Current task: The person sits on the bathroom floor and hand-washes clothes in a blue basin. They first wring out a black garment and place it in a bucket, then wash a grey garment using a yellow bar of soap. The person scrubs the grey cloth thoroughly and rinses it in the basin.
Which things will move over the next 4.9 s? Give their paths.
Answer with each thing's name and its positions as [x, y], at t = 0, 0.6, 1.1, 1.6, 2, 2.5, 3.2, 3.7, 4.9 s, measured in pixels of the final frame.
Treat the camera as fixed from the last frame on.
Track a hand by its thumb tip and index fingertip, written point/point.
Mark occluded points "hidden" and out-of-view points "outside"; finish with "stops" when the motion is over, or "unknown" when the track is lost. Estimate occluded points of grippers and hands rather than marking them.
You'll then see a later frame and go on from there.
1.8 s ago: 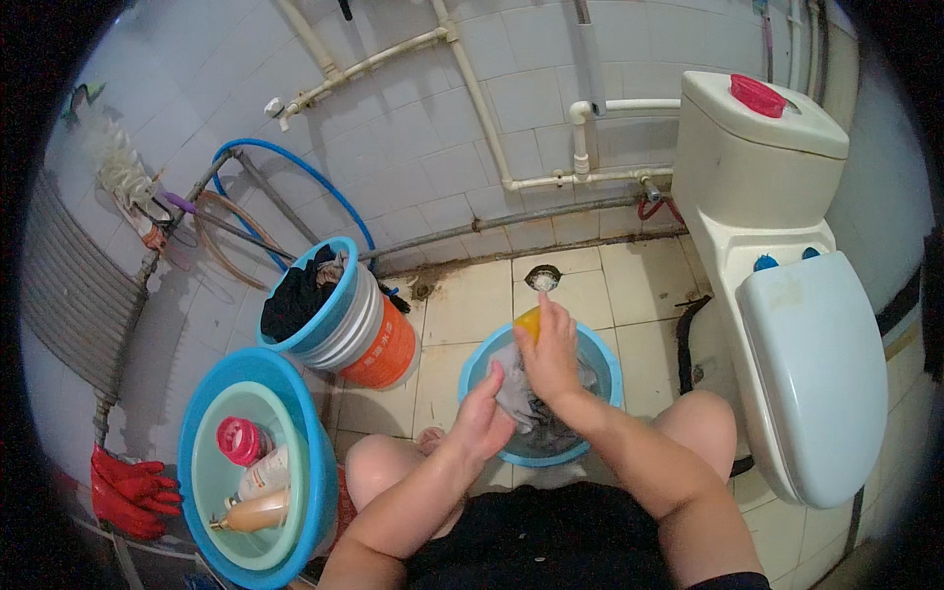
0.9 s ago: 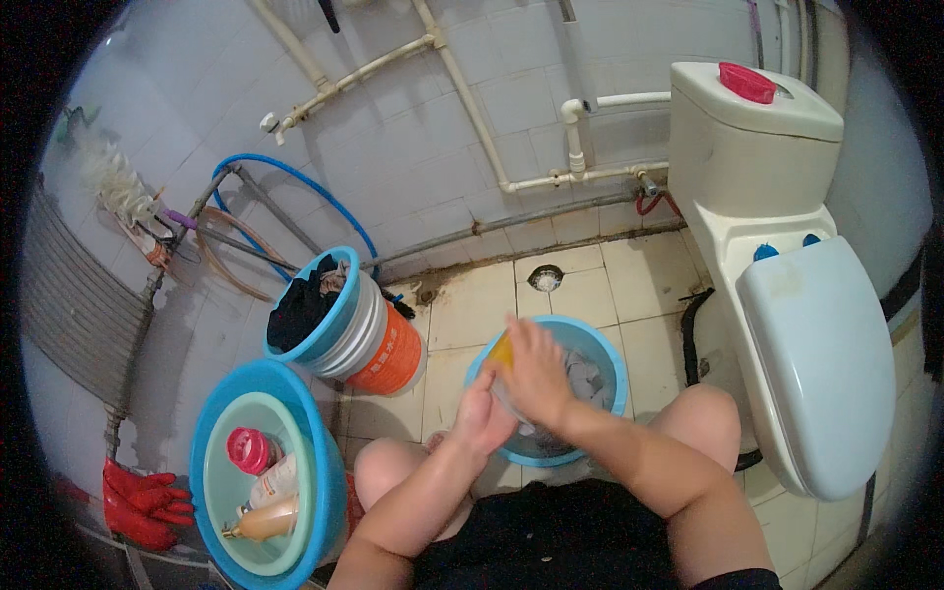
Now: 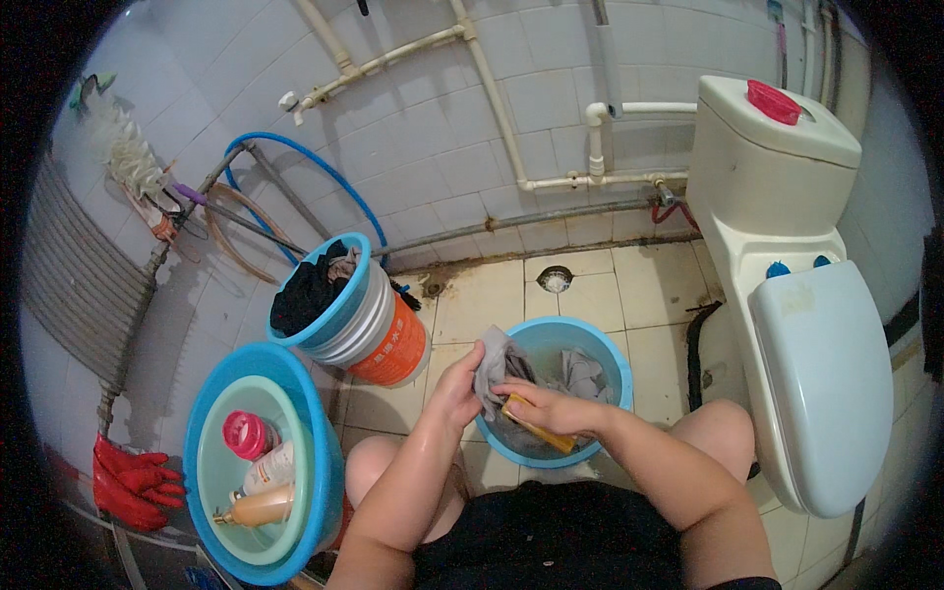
grey garment: [509, 372] [537, 397] [548, 402] [584, 388] [554, 433] [554, 394] [539, 421] [544, 407] [542, 415]
yellow bar of soap: [540, 426] [536, 449] [535, 456] [518, 359] [523, 352] [577, 354] [527, 356] [558, 377] [557, 362]
left hand: [479, 342]/[503, 346] [505, 380]/[512, 386] [516, 392]/[525, 398] [508, 365]/[528, 354] [515, 362]/[534, 348] [526, 359]/[543, 351] [516, 363]/[529, 354] [513, 369]/[530, 360] [518, 371]/[534, 360]
right hand: [509, 408]/[493, 394] [503, 442]/[495, 430] [505, 458]/[502, 444] [510, 383]/[503, 340] [514, 369]/[512, 326] [572, 318]/[575, 304] [523, 364]/[528, 327] [541, 338]/[550, 315] [544, 338]/[553, 316]

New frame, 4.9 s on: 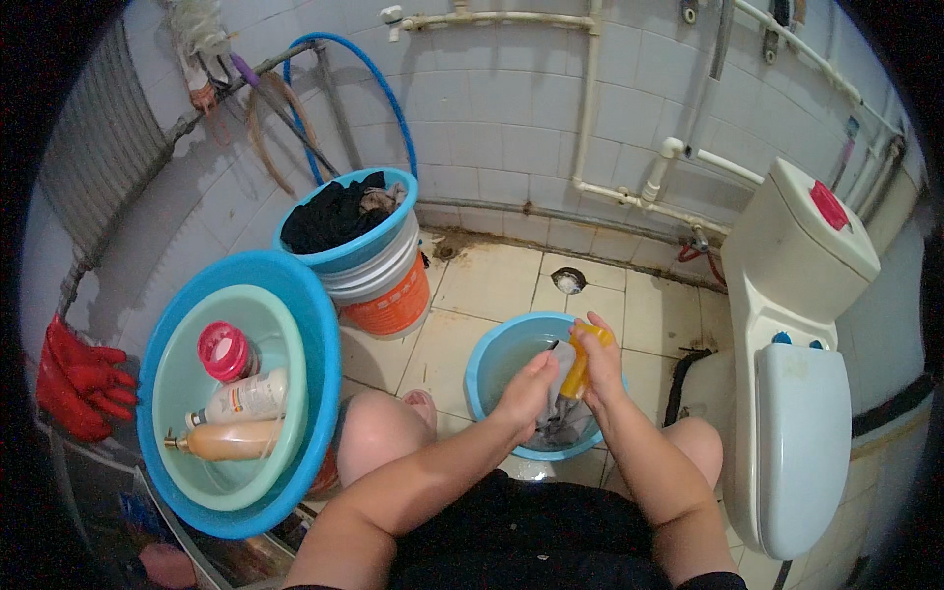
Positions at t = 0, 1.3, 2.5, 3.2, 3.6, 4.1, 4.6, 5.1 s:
grey garment: [559, 406] [516, 388] [547, 395] [600, 436] [619, 328] [572, 405] [582, 400] [579, 408]
yellow bar of soap: [583, 358] [571, 383] [585, 366] [597, 406] [598, 363] [617, 390] [625, 387] [620, 394]
pink plastic jar: [227, 354] [227, 354] [220, 259] [818, 361] [827, 399] stops
nested blue and green basins with bottles: [238, 392] [238, 392] [238, 392] [238, 392] [238, 392] [238, 392] [222, 386] [206, 429]
left hand: [555, 357]/[566, 350] [482, 281]/[488, 275] [210, 278]/[205, 259] [800, 364]/[813, 353] [817, 397]/[836, 382] [435, 316]/[443, 298] [351, 314]/[350, 302] [311, 393]/[315, 358]
right hand: [580, 332]/[589, 315] [572, 361]/[555, 335] [598, 340]/[582, 312] [621, 348]/[613, 337] [608, 353]/[595, 339] [634, 362]/[625, 339] stops

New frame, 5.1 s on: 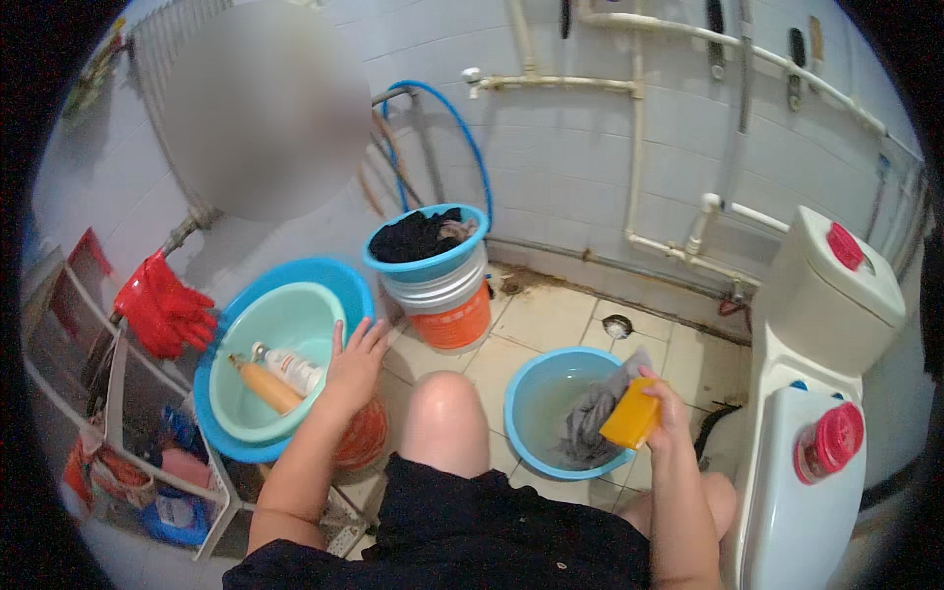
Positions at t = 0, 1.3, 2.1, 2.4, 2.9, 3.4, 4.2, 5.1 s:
grey garment: [593, 420] [593, 417] [598, 414] [599, 414] [597, 412] [597, 413] [598, 394] [622, 378]
yellow bar of soap: [631, 414] [645, 391] [884, 396] [874, 413] [867, 408] [862, 413] stops
nested blue and green basins with bottles: [283, 361] [315, 334] stops
left hand: [374, 362]/[385, 336] [614, 383]/[630, 388] [601, 363]/[618, 370] [601, 362]/[616, 369] [600, 363]/[615, 370] [598, 361]/[614, 369] [610, 368]/[629, 365] [585, 411]/[596, 401]
right hand: [647, 386]/[640, 366] [663, 369]/[676, 347] [902, 375]/[913, 365] [887, 390]/[901, 380] [881, 383]/[892, 377] [860, 411]/[879, 397] [659, 397]/[681, 351] [689, 315]/[681, 314]

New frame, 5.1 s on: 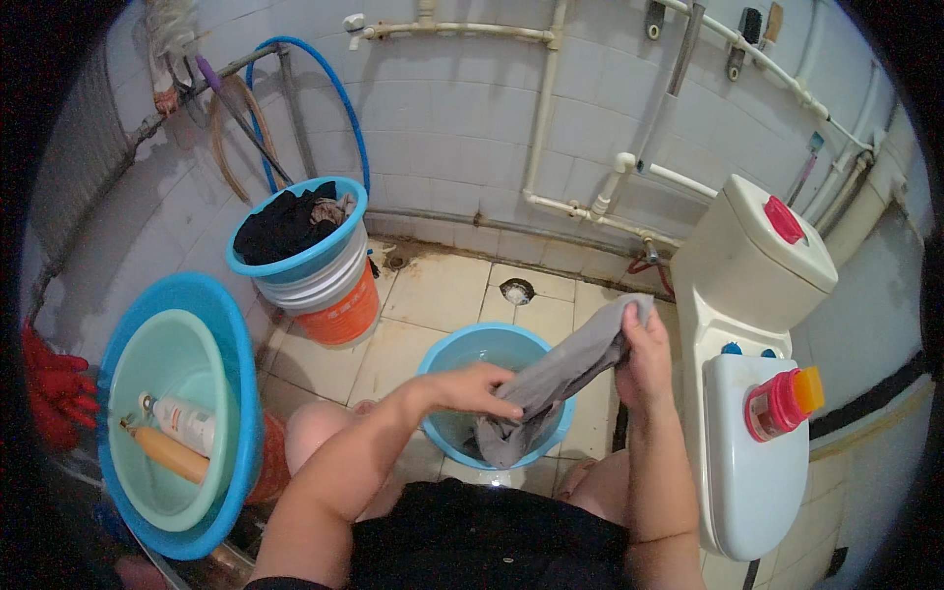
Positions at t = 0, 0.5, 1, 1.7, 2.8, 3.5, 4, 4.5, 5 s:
grey garment: [553, 378] [535, 358] [540, 367] [527, 411] [530, 368] [509, 423] [500, 378] [525, 396] [506, 387]
left hand: [514, 416]/[521, 398] [497, 327]/[507, 318] [532, 338]/[550, 325] [532, 357]/[547, 343] [501, 335]/[524, 332] [499, 335]/[528, 343] [499, 325]/[519, 339] [516, 338]/[540, 352] [520, 331]/[515, 337]
right hand: [631, 305]/[619, 302] [601, 314]/[592, 305] [543, 307]/[550, 274] [523, 325]/[531, 296] [596, 295]/[569, 293] [500, 336]/[506, 339] [472, 374]/[486, 374] [524, 316]/[530, 330] [533, 332]/[531, 335]

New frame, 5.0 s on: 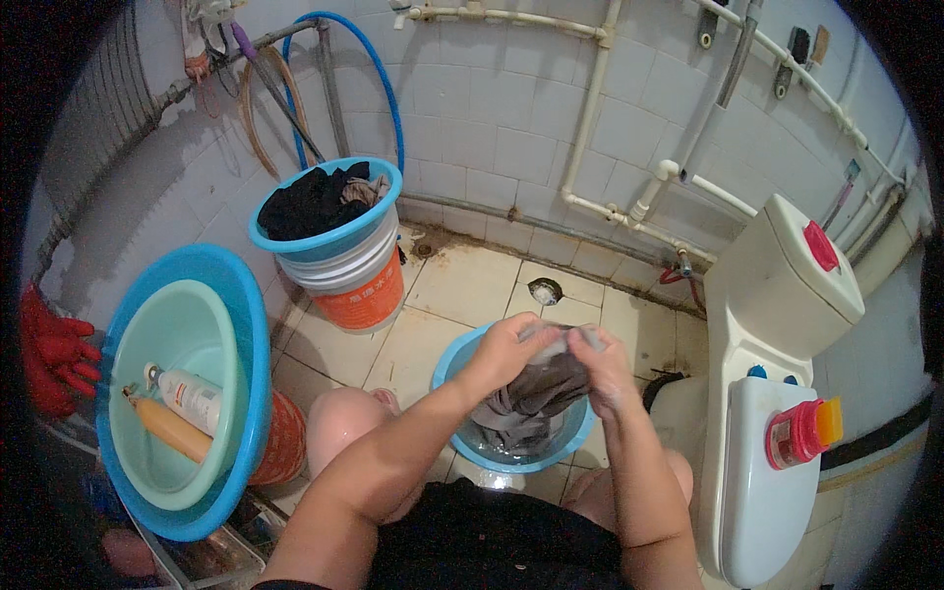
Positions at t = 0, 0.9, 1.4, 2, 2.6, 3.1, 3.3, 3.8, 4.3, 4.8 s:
grey garment: [534, 391] [517, 380] [510, 437] [537, 384] [548, 385] [530, 368] [551, 404] [523, 434] [530, 393] [545, 376]
left hand: [554, 335]/[547, 339] [510, 293]/[531, 313] [518, 318]/[536, 337] [511, 291]/[546, 311] [548, 365]/[552, 357] [526, 314]/[544, 324] [545, 332]/[567, 343] [532, 336]/[558, 349] [521, 291]/[534, 311] [521, 303]/[533, 309]
right hand: [567, 336]/[564, 339] [519, 374]/[528, 371] [494, 370]/[510, 377] [577, 312]/[563, 328] [617, 311]/[603, 310] [511, 377]/[524, 383] [550, 328]/[560, 343] [513, 359]/[525, 362] [548, 342]/[543, 336] [614, 308]/[602, 319]

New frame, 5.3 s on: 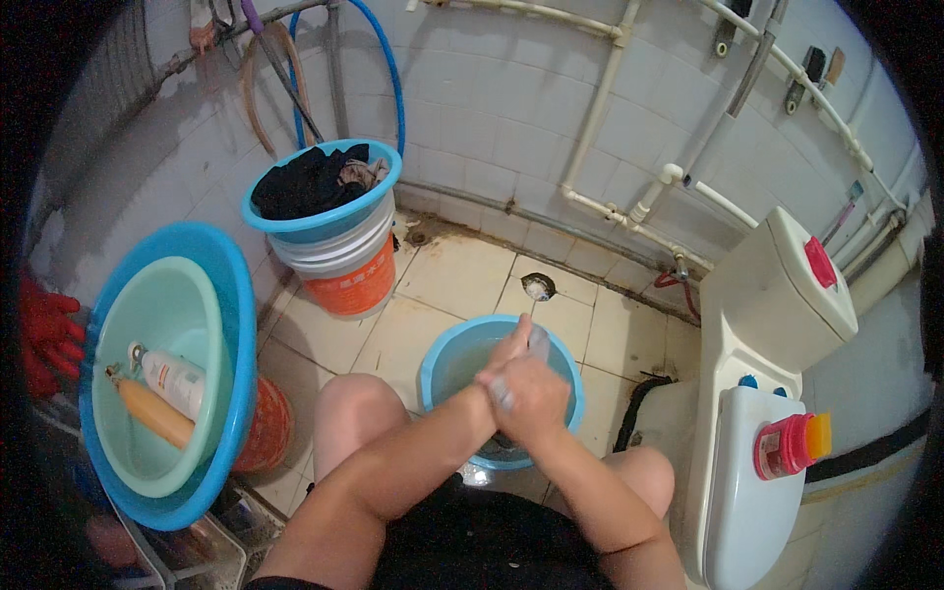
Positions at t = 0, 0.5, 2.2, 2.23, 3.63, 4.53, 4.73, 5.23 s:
grey garment: [519, 372] [528, 387] [516, 381] [517, 366] [517, 353] [543, 395] stops
left hand: [523, 330]/[537, 347] [511, 307]/[532, 313] [523, 295]/[543, 321] [524, 301]/[544, 326] [480, 262]/[491, 268] [551, 338]/[568, 346] [548, 323]/[570, 337] [541, 335]/[554, 347]
right hand: [495, 364]/[514, 373] [531, 348]/[540, 339] [505, 369]/[523, 373] [498, 372]/[518, 376] [580, 336]/[568, 334] [543, 325]/[551, 341] [566, 319]/[554, 330] [545, 329]/[552, 347]

